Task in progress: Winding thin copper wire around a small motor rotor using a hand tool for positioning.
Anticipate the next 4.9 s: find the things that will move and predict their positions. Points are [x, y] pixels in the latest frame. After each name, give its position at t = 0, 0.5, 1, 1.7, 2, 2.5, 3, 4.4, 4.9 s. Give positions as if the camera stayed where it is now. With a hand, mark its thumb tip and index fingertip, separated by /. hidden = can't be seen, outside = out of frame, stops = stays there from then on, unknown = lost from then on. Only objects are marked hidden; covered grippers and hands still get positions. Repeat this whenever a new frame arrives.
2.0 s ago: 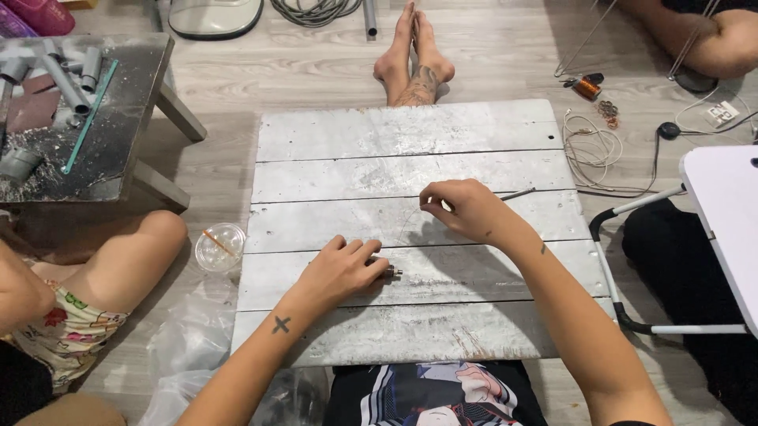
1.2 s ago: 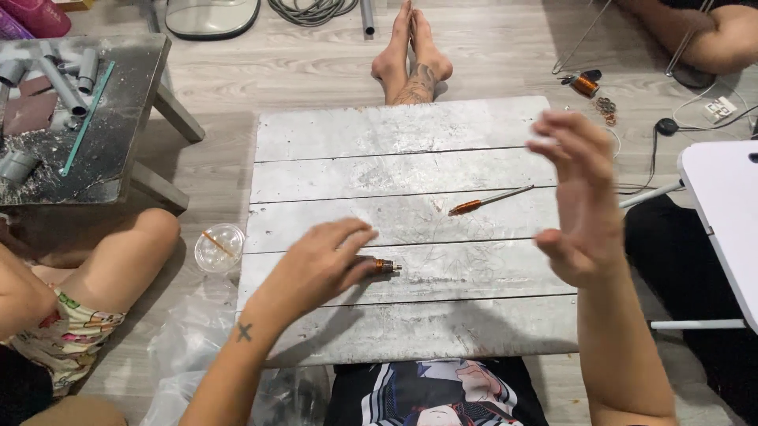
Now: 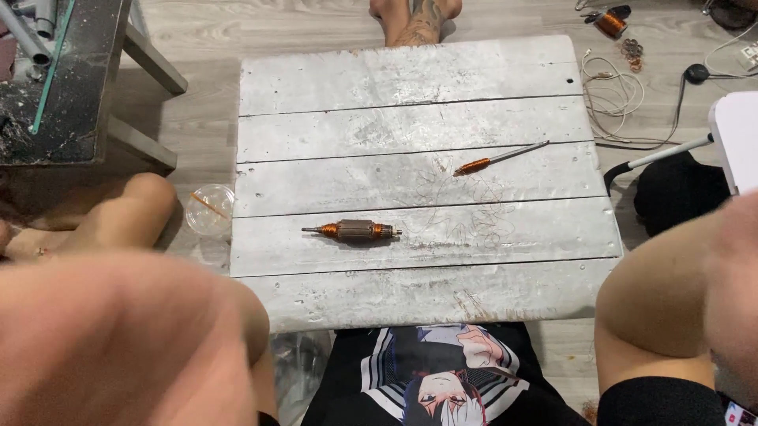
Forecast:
copper-wound motor rotor: [353, 231] [353, 231] [353, 231] [357, 229] [359, 228] [367, 205] [402, 179] [362, 160] [370, 192]

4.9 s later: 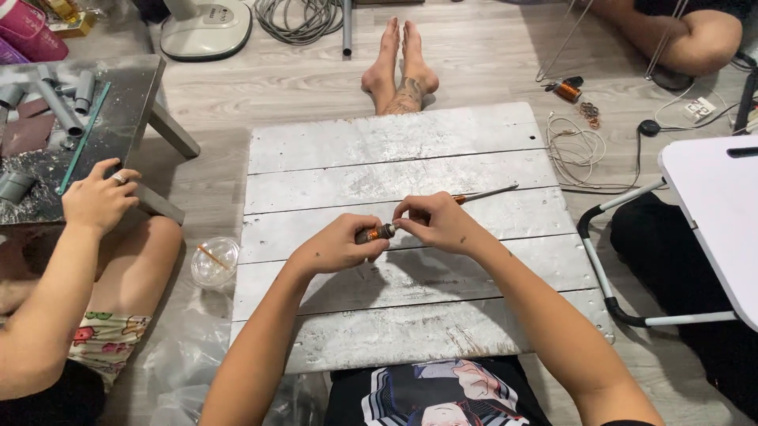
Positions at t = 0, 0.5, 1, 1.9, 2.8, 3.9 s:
copper-wound motor rotor: [366, 235] [378, 244] [361, 218] [347, 209] [365, 229] [361, 218]
left hand: [385, 244]/[376, 254] [397, 254]/[377, 265] [385, 219]/[369, 237] [362, 203]/[359, 226] [379, 247]/[365, 252] [366, 234]/[351, 221]
right hand: [400, 224]/[398, 222] [391, 233]/[398, 235] [392, 227]/[391, 224] [392, 222]/[392, 221] [386, 235]/[386, 235] [387, 232]/[383, 232]

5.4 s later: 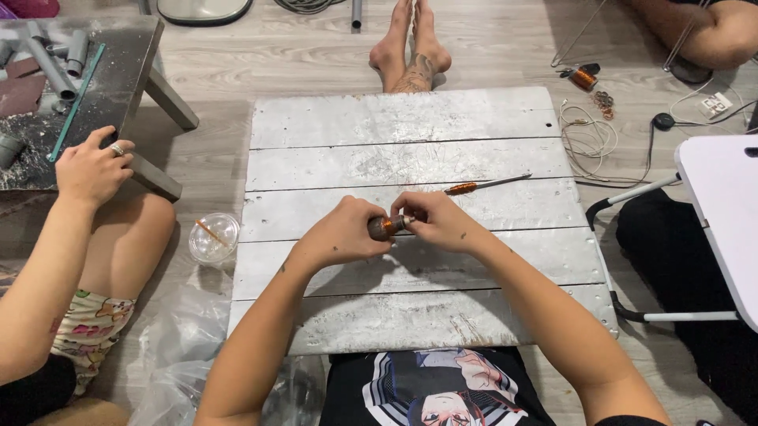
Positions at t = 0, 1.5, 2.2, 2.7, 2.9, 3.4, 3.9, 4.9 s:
copper-wound motor rotor: [378, 227] [371, 217] [378, 245] [367, 216] [363, 206] [360, 210] [370, 220] [377, 242]
left hand: [389, 243]/[381, 238] [386, 228]/[373, 231] [381, 268]/[373, 252] [380, 231]/[362, 232] [379, 218]/[361, 223] [372, 201]/[369, 223] [382, 220]/[371, 242] [396, 249]/[371, 265]
right hand: [402, 219]/[395, 217] [397, 216]/[399, 218] [391, 231]/[393, 229] [392, 226]/[394, 225] stops

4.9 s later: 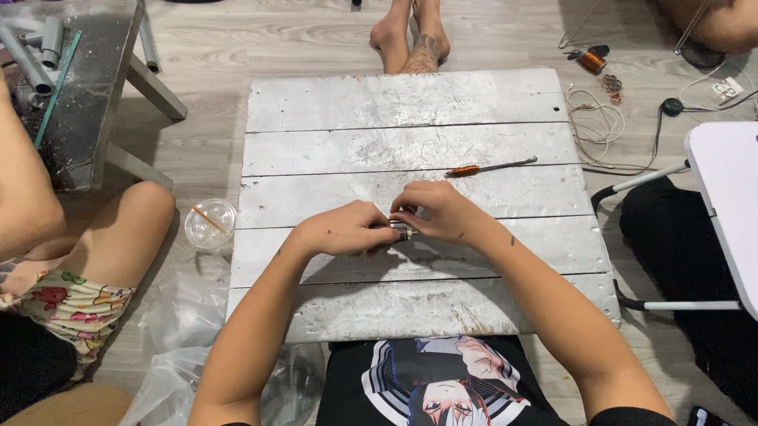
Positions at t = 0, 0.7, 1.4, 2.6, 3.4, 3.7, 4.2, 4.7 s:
copper-wound motor rotor: [377, 232] [378, 235] [375, 225] [367, 204] [378, 236] [373, 219] [362, 196] [327, 165]
left hand: [395, 239]/[370, 256] [390, 226]/[374, 255] [402, 228]/[368, 249] [386, 218]/[377, 225] [389, 253]/[369, 254] [388, 234]/[375, 234] [380, 196]/[374, 213] [337, 137]/[348, 158]
right hand: [396, 215]/[393, 212] [397, 213]/[397, 209] [395, 212]/[396, 207] [398, 203]/[396, 203] [393, 209]/[395, 209] [385, 214]/[389, 213] [393, 206]/[393, 206] [433, 155]/[416, 129]

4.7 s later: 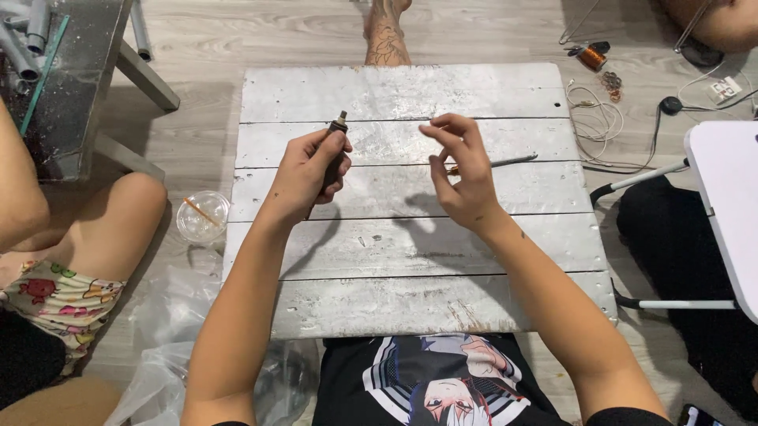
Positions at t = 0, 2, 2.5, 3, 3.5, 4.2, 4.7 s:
copper-wound motor rotor: [328, 160] [12, 164] [292, 153] [401, 179] [395, 215] [375, 178] [402, 221]
thin metal hand tool with copper-colored end: [494, 163] [562, 119] [521, 124] stops
left hand: [339, 131]/[349, 153] outside/[20, 111] [310, 132]/[318, 152] [430, 178]/[415, 184] [420, 226]/[402, 227] [394, 193]/[374, 196] [414, 242]/[397, 236]
right hand: [435, 150]/[419, 124] [556, 117]/[552, 105] [501, 126]/[498, 110] [419, 202]/[418, 176] [432, 197]/[433, 201] [408, 199]/[408, 201] [419, 195]/[418, 189]

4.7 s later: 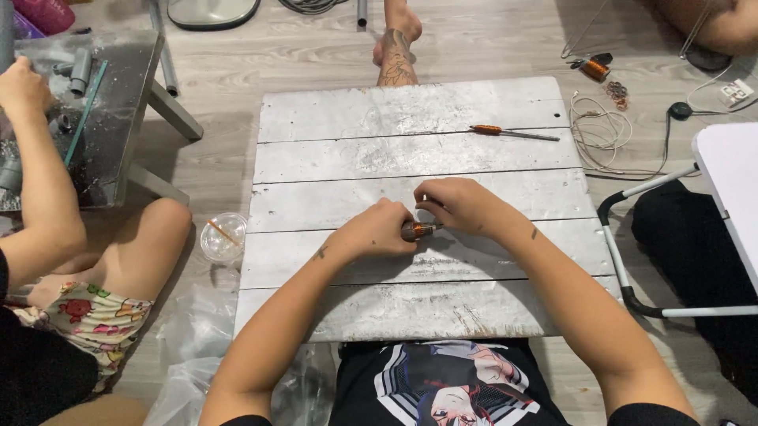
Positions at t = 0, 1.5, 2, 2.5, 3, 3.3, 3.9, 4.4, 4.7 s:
copper-wound motor rotor: [407, 231] [405, 212] [392, 193] [401, 220] [397, 203] [392, 197] [388, 194] [392, 213] [397, 231]
left hand: [419, 251]/[403, 245] [405, 229]/[398, 218] [415, 202]/[391, 213] [415, 237]/[395, 240] [412, 217]/[393, 224] [406, 209]/[388, 216] [402, 194]/[393, 209] [405, 220]/[393, 234] [414, 243]/[399, 249]

